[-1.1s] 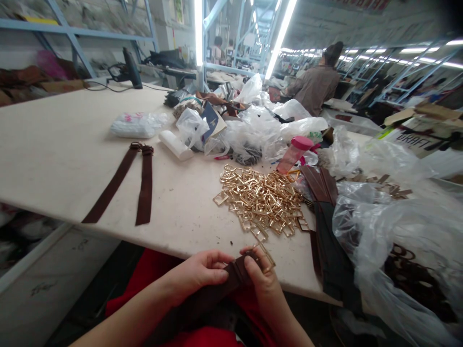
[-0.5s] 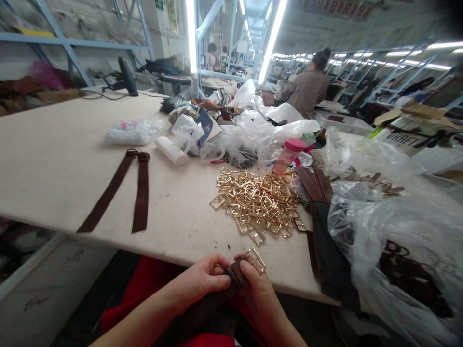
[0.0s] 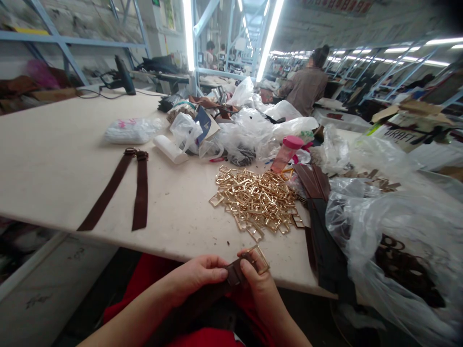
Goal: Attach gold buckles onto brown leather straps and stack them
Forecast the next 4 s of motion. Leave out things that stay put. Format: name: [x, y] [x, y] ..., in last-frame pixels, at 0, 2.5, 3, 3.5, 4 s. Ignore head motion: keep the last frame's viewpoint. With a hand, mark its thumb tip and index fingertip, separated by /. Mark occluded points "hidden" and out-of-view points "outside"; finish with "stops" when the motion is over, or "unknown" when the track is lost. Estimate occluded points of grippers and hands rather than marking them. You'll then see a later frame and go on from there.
brown leather strap with gold buckle: [213, 294] [221, 278] [213, 284] [208, 280] [210, 291]
left hand: [232, 275]/[231, 275] [223, 285]/[227, 292] [222, 282]/[225, 290] [218, 267]/[224, 273] [220, 281]/[225, 286]

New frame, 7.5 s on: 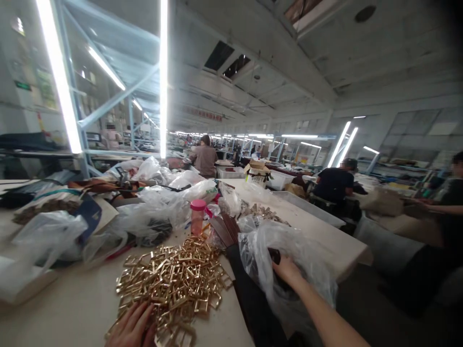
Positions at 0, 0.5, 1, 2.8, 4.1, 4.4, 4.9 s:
brown leather strap: hidden [232, 254] [230, 257] outside hidden outside outside
small brown leather loop: hidden hidden hidden hidden [280, 270] [244, 301] outside
left hand: [154, 327]/[152, 306] [152, 330]/[151, 311] [146, 332]/[145, 314] unknown
right hand: [272, 261]/[280, 258] [233, 250]/[232, 245] [226, 250]/[228, 246] outside [282, 274]/[285, 274] [247, 299]/[244, 300] outside

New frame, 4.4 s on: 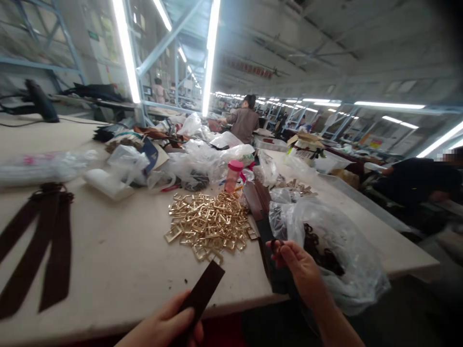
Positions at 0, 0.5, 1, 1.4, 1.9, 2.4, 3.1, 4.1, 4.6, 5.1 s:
brown leather strap: [197, 301] [159, 330] [161, 326] [183, 306] [182, 309] [182, 314] outside [175, 321] [176, 314] [170, 320]
small brown leather loop: [274, 248] [209, 272] [203, 276] [211, 273] [210, 273] [211, 276] [222, 268] hidden hidden [178, 305]
left hand: [198, 305]/[202, 305] [173, 306]/[187, 299] [174, 293]/[186, 304] [186, 310]/[190, 287] [184, 321]/[188, 289] [185, 327]/[188, 290] [149, 322]/[163, 326] outside/[171, 344] [167, 338]/[174, 331] [165, 325]/[171, 338]
right hand: [279, 246]/[273, 248] [205, 274]/[210, 278] [209, 270]/[205, 274] [213, 271]/[212, 264] [213, 273]/[209, 268] [214, 275]/[211, 270] [219, 271]/[222, 262] unknown

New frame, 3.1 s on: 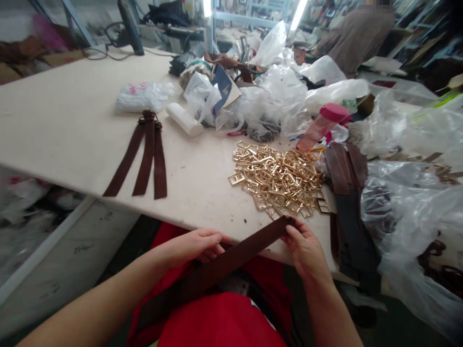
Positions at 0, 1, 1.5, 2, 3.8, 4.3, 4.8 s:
brown leather strap: [217, 268] [243, 244] [242, 239] [240, 242] hidden hidden [263, 242]
small brown leather loop: [289, 223] hidden hidden [248, 235] outside hidden hidden
left hand: [224, 236]/[231, 242] [233, 258]/[238, 257] [236, 252]/[239, 249] [238, 245]/[240, 255] unknown

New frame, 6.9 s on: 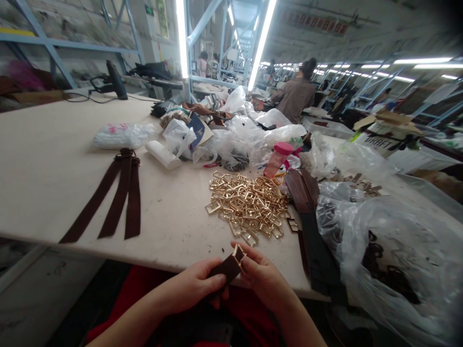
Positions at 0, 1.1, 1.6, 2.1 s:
brown leather strap: [221, 275] [219, 273] [225, 273] [223, 286]
gold buckle: [239, 256] [225, 265] [224, 275] [226, 279]
left hand: [230, 277]/[234, 278] [230, 265]/[231, 274] [234, 274]/[231, 286] [235, 283]/[232, 294]
right hand: [242, 259]/[233, 243] [237, 258]/[230, 264] [235, 273]/[235, 271] [237, 284]/[230, 279]

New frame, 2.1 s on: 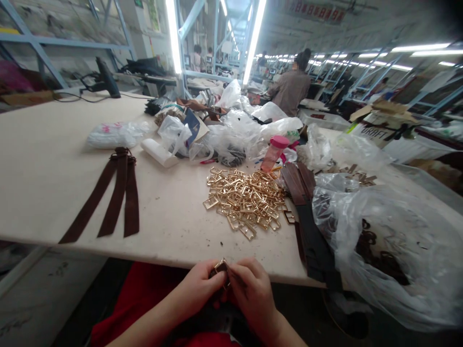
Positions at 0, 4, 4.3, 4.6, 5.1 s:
brown leather strap: [219, 278] hidden [244, 280] [228, 294] [217, 280]
gold buckle: [222, 271] hidden hidden [233, 287] [232, 273]

